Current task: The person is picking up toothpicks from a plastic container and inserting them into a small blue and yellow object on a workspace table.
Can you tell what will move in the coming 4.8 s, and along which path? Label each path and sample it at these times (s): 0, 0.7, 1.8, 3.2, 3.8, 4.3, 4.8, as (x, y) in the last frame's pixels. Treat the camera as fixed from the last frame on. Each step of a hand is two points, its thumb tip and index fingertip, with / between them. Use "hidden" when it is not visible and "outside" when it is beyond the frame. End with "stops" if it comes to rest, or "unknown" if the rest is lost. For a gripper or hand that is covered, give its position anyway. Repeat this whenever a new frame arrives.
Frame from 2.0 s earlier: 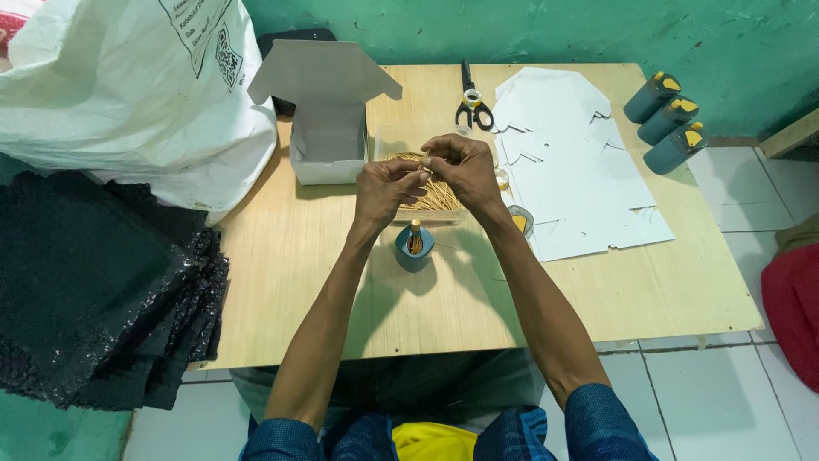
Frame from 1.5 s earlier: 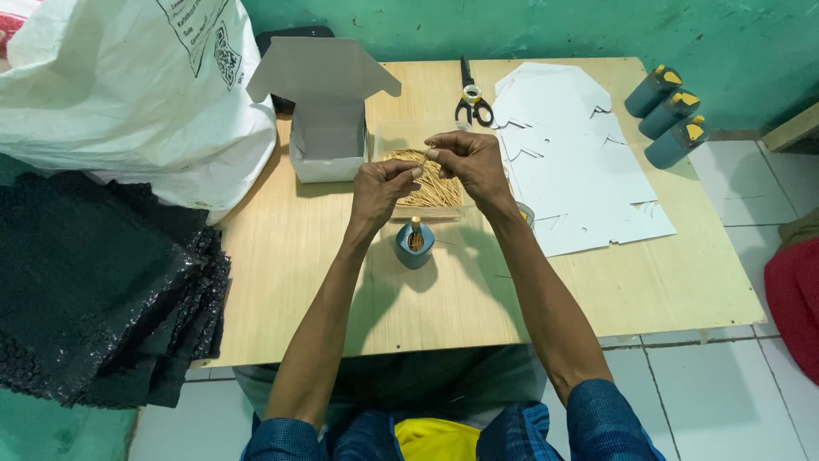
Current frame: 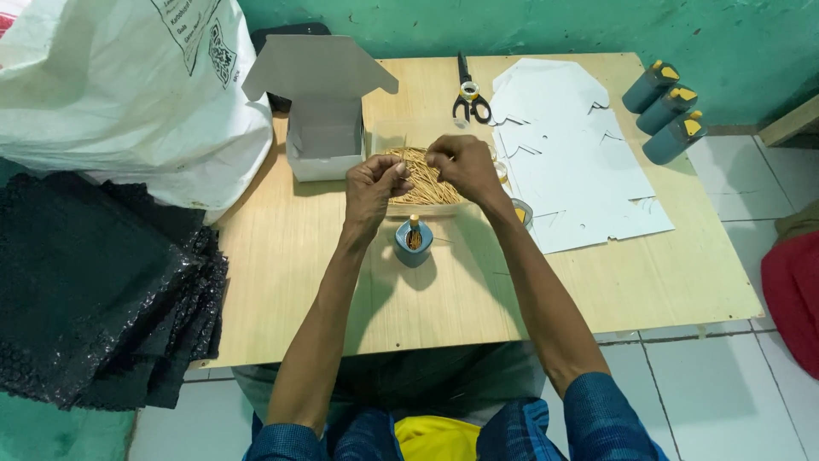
small bunch of toothpicks: (403, 168) (401, 164) (413, 158) (422, 159) (422, 178) (405, 211) (402, 217)
left hand: (403, 162)/(404, 160) (399, 158)/(400, 157) (415, 164)/(415, 164) (420, 166)/(420, 164) (425, 183)/(424, 172) (397, 203)/(406, 194) (394, 215)/(405, 205)
right hand: (425, 158)/(425, 155) (429, 165)/(423, 159) (417, 155)/(418, 151) (424, 146)/(424, 147) (423, 164)/(424, 155) (412, 210)/(409, 210) (410, 221)/(401, 214)

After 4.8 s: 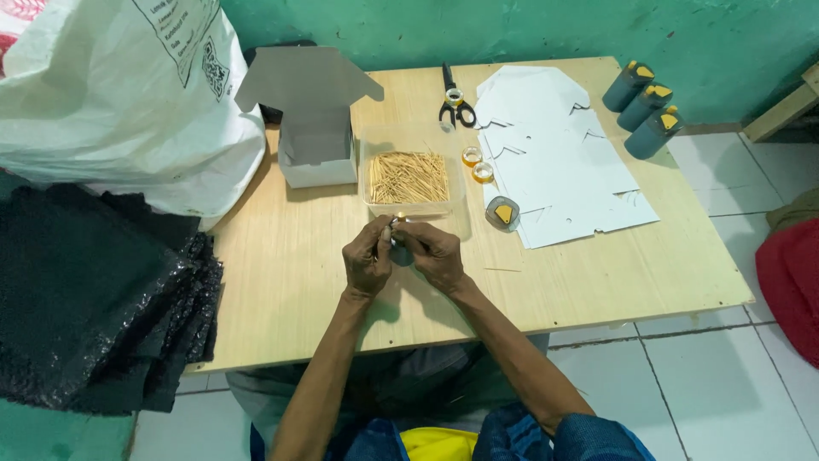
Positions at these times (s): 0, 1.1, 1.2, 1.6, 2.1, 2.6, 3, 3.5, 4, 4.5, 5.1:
small bunch of toothpicks: (394, 228) (398, 237) (398, 238) (397, 242) (403, 239) (408, 244) hidden hidden hidden hidden hidden
left hand: (386, 226)/(396, 217) (386, 232)/(401, 223) (387, 232)/(401, 223) (385, 230)/(400, 223) (385, 233)/(400, 224) (393, 234)/(405, 224) (390, 236)/(402, 223) (394, 245)/(404, 236) (391, 244)/(402, 238) (398, 248)/(402, 239) (388, 200)/(396, 188)
right hand: (401, 232)/(392, 225) (406, 242)/(398, 242) (407, 241)/(397, 242) (409, 241)/(398, 243) (413, 242)/(402, 238) (426, 225)/(417, 221) (413, 243)/(404, 243) (409, 245)/(400, 241) (402, 255)/(392, 237) (405, 257)/(396, 239) (424, 186)/(417, 181)

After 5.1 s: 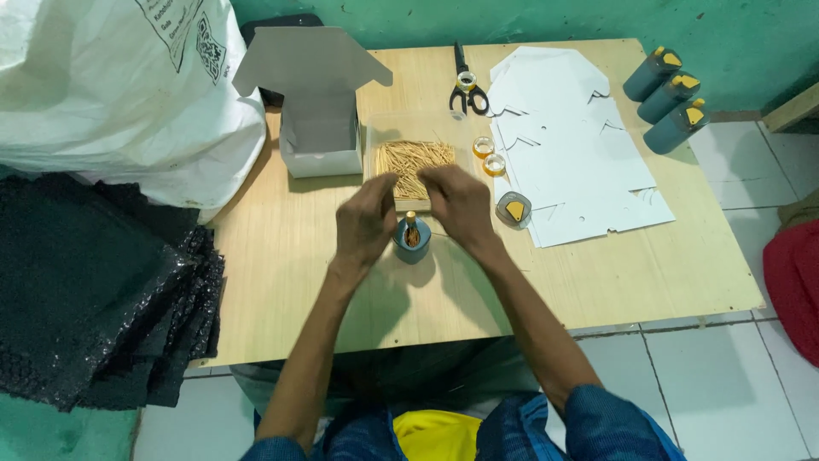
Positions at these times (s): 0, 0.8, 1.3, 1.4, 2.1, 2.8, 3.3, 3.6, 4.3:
small bunch of toothpicks: hidden (416, 152) (419, 143) (419, 144) (413, 146) (412, 143) (412, 139) (415, 140) (421, 212)
left hand: (389, 191)/(397, 179) (383, 168)/(392, 162) (420, 162)/(419, 157) (421, 160)/(418, 157) (413, 156)/(411, 152) (413, 152)/(412, 148) (414, 152)/(413, 149) (419, 154)/(417, 150) (415, 209)/(418, 200)
right hand: (426, 177)/(419, 172) (419, 152)/(413, 153) (421, 150)/(422, 144) (422, 149)/(423, 143) (416, 149)/(418, 146) (416, 143)/(416, 139) (415, 140)/(416, 135) (416, 134)/(415, 126) (428, 201)/(427, 193)

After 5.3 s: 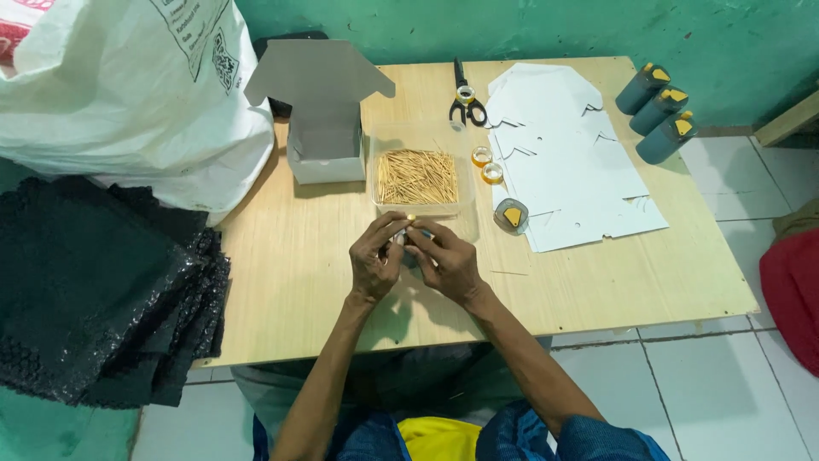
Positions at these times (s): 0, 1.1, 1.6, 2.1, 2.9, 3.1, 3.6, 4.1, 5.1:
small bunch of toothpicks: (407, 232) (414, 246) (416, 248) (416, 252) (421, 251) hidden hidden hidden hidden
small bunch of toothpicks: hidden hidden hidden hidden hidden hidden (412, 161) (428, 148) (432, 154)
left hand: (398, 237)/(409, 223) (405, 251)/(414, 229) (407, 255)/(415, 233) (406, 259)/(415, 235) (400, 240)/(412, 217) (400, 196)/(418, 175) (403, 187)/(406, 165) (417, 170)/(415, 160) (438, 168)/(433, 164)
right hand: (411, 242)/(403, 229) (415, 256)/(405, 247) (416, 261)/(405, 251) (416, 268)/(403, 256) (442, 239)/(437, 227) (438, 178)/(428, 174) (418, 160)/(418, 158) (432, 155)/(430, 151) (434, 158)/(437, 150)

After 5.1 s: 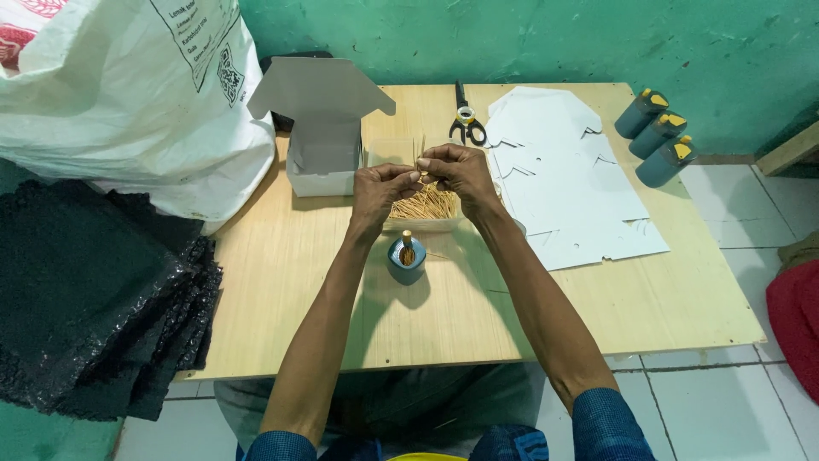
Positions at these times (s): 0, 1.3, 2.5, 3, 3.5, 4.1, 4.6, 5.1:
small bunch of toothpicks: (418, 159) (415, 160) (398, 239) (405, 243) (411, 258) stops
left hand: (423, 172)/(418, 169) (418, 174)/(416, 167) (385, 215)/(396, 212) (385, 222)/(397, 220) (403, 271)/(407, 241) (418, 282)/(412, 235) (420, 282)/(409, 234) (419, 277)/(409, 229)
right hand: (420, 163)/(424, 156) (414, 164)/(417, 159) (399, 235)/(390, 232) (417, 246)/(400, 243) (415, 254)/(408, 250) (417, 262)/(404, 254) (420, 269)/(415, 249) (425, 274)/(411, 249)

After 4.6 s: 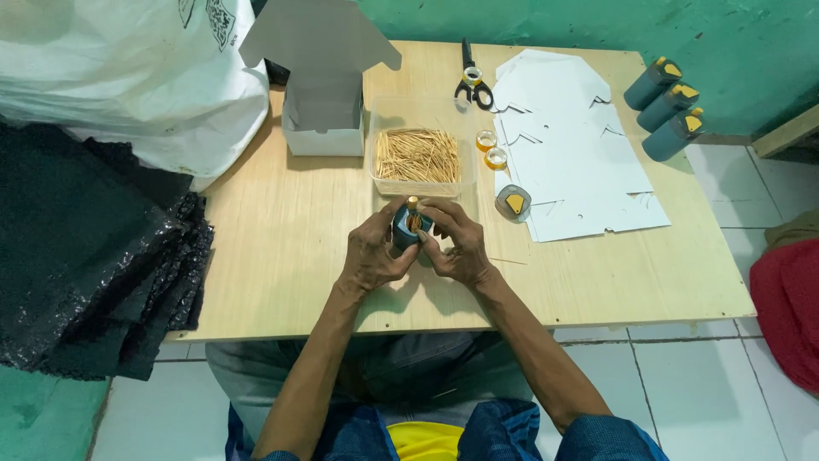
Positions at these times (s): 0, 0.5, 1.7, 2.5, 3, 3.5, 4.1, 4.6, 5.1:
gray and yellow dispenser lid: (513, 202) (513, 202) (513, 202) (513, 202) (513, 202) (511, 201) (473, 203) (420, 207) (419, 209)
right hand: (420, 230)/(416, 209) (424, 235)/(411, 209) (419, 236)/(416, 210) (424, 239)/(427, 205) (477, 203)/(492, 181) (504, 223)/(514, 188) (467, 225)/(484, 181) (415, 228)/(425, 189) (416, 232)/(419, 192)

